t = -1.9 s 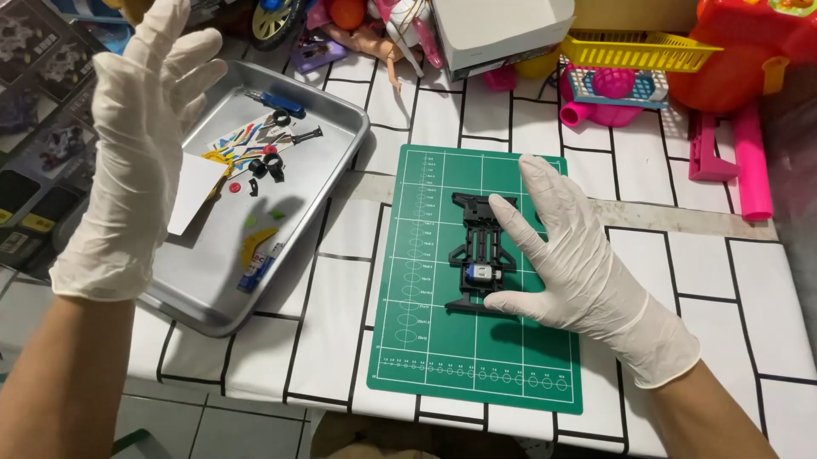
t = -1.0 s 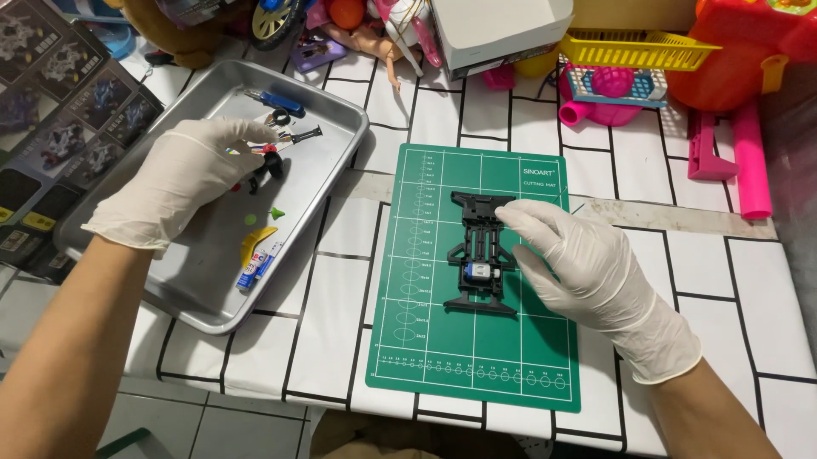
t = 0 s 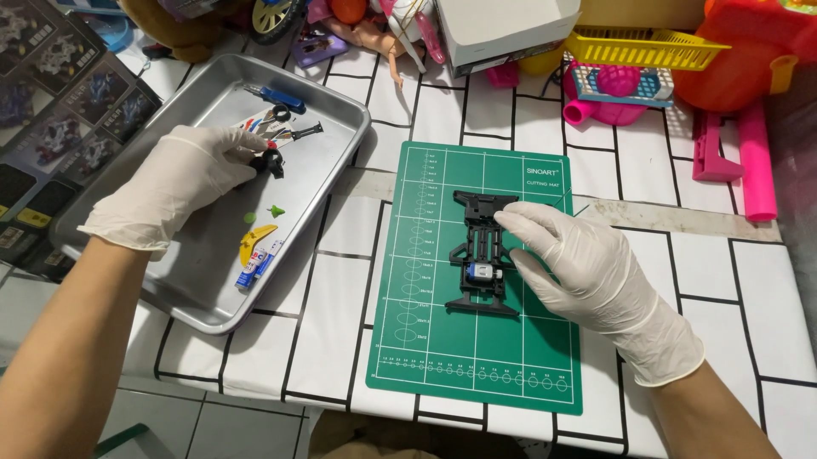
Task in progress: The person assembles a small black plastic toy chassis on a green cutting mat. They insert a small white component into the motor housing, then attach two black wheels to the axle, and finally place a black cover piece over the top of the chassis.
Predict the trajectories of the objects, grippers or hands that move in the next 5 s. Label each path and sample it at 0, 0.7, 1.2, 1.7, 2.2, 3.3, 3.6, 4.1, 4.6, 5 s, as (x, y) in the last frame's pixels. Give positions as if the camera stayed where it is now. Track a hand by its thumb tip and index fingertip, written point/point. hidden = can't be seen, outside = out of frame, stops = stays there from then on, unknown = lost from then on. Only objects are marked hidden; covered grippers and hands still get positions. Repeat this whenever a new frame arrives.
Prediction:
left hand: (253, 172)/(268, 151) (247, 171)/(259, 152) (241, 162)/(252, 154) (249, 184)/(251, 155) (229, 177)/(251, 157) (244, 175)/(255, 161) (227, 177)/(240, 160) (168, 184)/(215, 147) (244, 214)/(235, 214) (254, 270)/(264, 264)
right hand: (522, 245)/(504, 215) (519, 242)/(507, 213) (524, 234)/(517, 208) (525, 235)/(515, 208) (523, 236)/(512, 209) (548, 222)/(522, 201) (546, 222)/(519, 204) (538, 226)/(515, 206) stops

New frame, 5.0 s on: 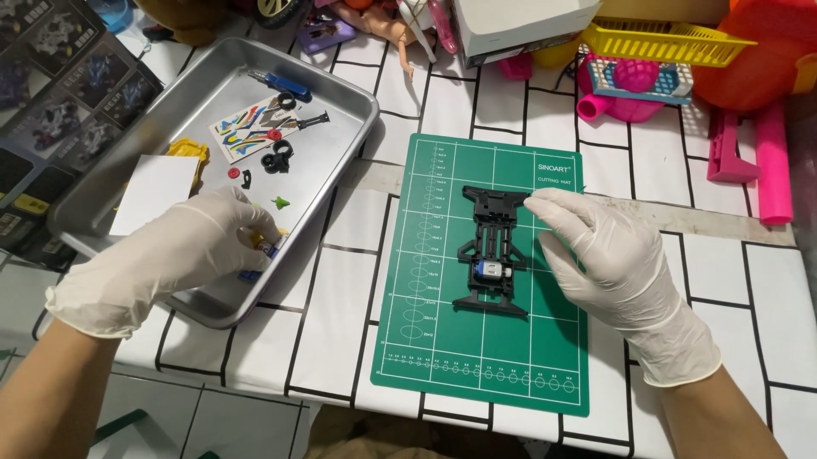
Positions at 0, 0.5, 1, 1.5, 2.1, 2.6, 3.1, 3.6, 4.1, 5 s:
left hand: (259, 262)/(269, 255) (252, 235)/(253, 243) (265, 210)/(270, 212) (249, 213)/(261, 216) (477, 293)/(500, 272) (504, 266)/(522, 261) (512, 271)/(523, 271) (492, 271)/(519, 275) (491, 279)/(519, 277) (511, 281)/(501, 194)
right hand: (550, 226)/(534, 202) (551, 224)/(533, 201) (571, 209)/(551, 196) (627, 205)/(622, 179) (585, 221)/(578, 220) (580, 242)/(566, 229) (563, 276)/(553, 268) (557, 283)/(557, 292) (549, 288)/(541, 288) (547, 279)/(544, 289)

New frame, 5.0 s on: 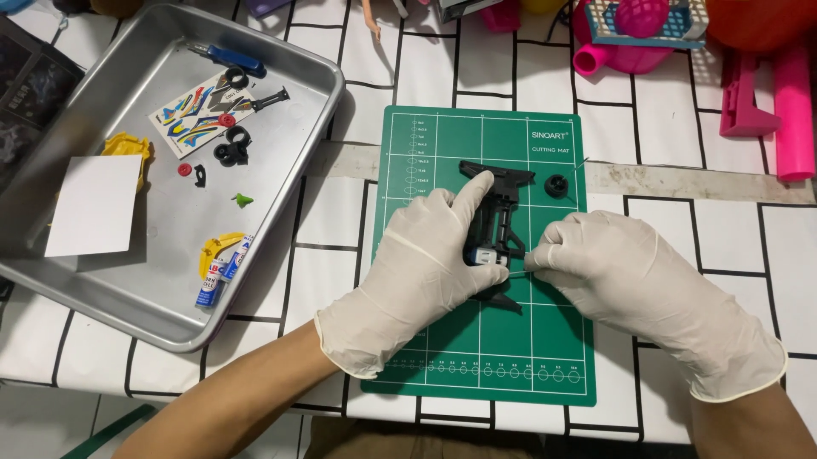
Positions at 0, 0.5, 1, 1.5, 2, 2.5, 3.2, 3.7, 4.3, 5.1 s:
black toy car chassis: (493, 229) (472, 197) (473, 194) (468, 193) (472, 198) (472, 195) (472, 195) (472, 195) (472, 198) (471, 202)
left hand: (503, 272)/(487, 175) (502, 255)/(436, 137) (501, 250)/(500, 189) (490, 251)/(487, 197) (491, 256)/(484, 200) (491, 259)/(485, 203) (491, 265)/(495, 187) (493, 258)/(489, 190) (490, 255)/(480, 196) (487, 255)/(481, 199)
right hand: (543, 265)/(540, 277) (553, 224)/(532, 230) (552, 230)/(528, 236) (536, 240)/(524, 242) (540, 244)/(517, 247) (540, 243)/(520, 246) (542, 247)/(518, 248) (535, 246)/(517, 240) (528, 243)/(508, 241) (528, 243)/(500, 242)

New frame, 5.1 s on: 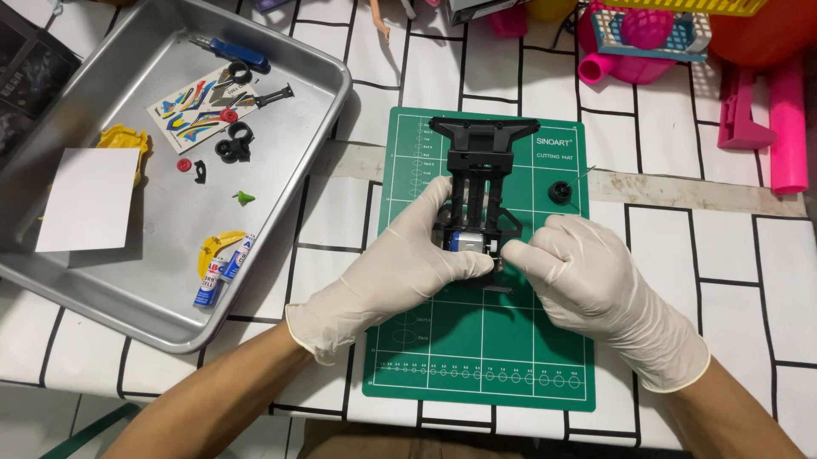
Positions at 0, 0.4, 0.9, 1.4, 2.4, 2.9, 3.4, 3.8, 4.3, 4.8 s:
black toy car chassis: (476, 204) (477, 211) (475, 202) (484, 203) (480, 196) (461, 180) (465, 185) (465, 182) (472, 188) (470, 187)
black wheel with metal axle: hidden hidden hidden hidden hidden (564, 236) (552, 243) (548, 240) hidden hidden
left hand: (495, 258)/(488, 202) (496, 270)/(491, 215) (495, 258)/(487, 203) (501, 243)/(497, 200) (506, 257)/(492, 189) (489, 239)/(474, 176) stops
right hand: (533, 247)/(506, 245) (536, 252)/(508, 253) (538, 247)/(506, 243) (532, 258)/(519, 252) (519, 258)/(527, 244) (540, 248)/(541, 227) (530, 254)/(530, 234) (529, 247)/(530, 227) (529, 240)/(528, 243) (525, 239)/(523, 239)

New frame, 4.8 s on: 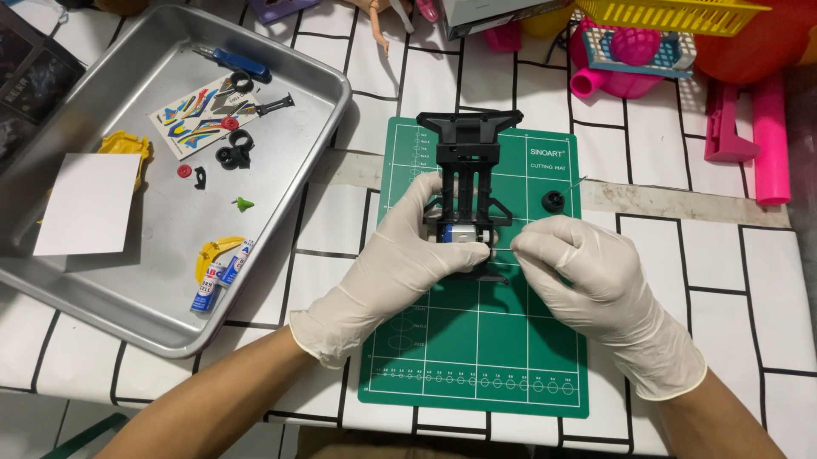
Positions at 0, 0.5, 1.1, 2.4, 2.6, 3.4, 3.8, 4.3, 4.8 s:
black wheel with metal axle: hidden hidden hidden (527, 250) (523, 255) (519, 258) (514, 257) (510, 253) (510, 252)
right hand: (519, 245)/(517, 246) (521, 249)/(518, 248) (524, 249)/(518, 251) (516, 270)/(517, 232) (514, 269)/(514, 242) (514, 273)/(513, 243) (508, 277)/(518, 242) (499, 272)/(513, 249) (500, 267)/(518, 237)

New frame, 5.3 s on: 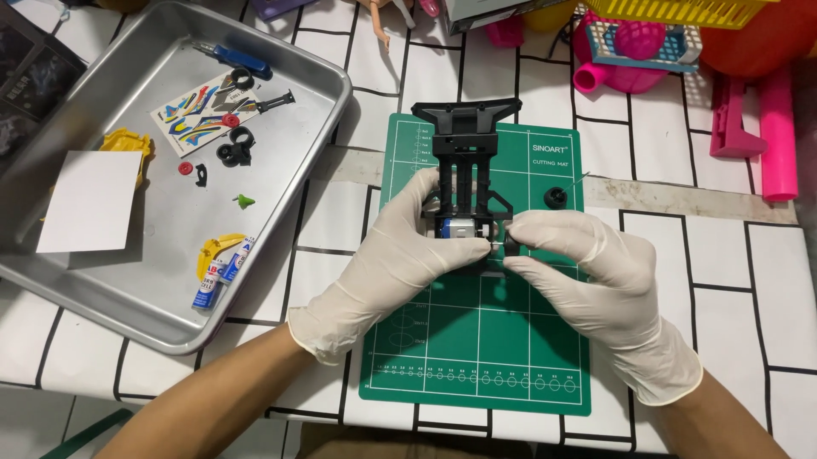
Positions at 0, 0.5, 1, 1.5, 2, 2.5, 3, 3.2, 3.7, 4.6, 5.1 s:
black toy car chassis: (465, 186) (464, 187) (465, 186) (461, 190) (463, 193) (462, 195) (464, 198) (464, 197) (467, 196) (471, 199) (479, 202)
left hand: (491, 243)/(476, 189) (471, 217)/(475, 197) (490, 245)/(479, 190) (490, 247)/(478, 188) (492, 250)/(479, 189) (492, 253)/(479, 191) (492, 255)/(479, 196) (493, 253)/(477, 193) (494, 251)/(484, 194) (491, 248)/(485, 190) (487, 233)/(491, 187)
right hand: (505, 259)/(521, 233) (510, 255)/(528, 229) (506, 258)/(521, 231) (505, 256)/(514, 234) (500, 262)/(510, 239) (500, 264)/(510, 239) (500, 263)/(508, 240) (504, 256)/(508, 242) (508, 247)/(507, 244) (508, 246)/(508, 253) (532, 241)/(508, 183)

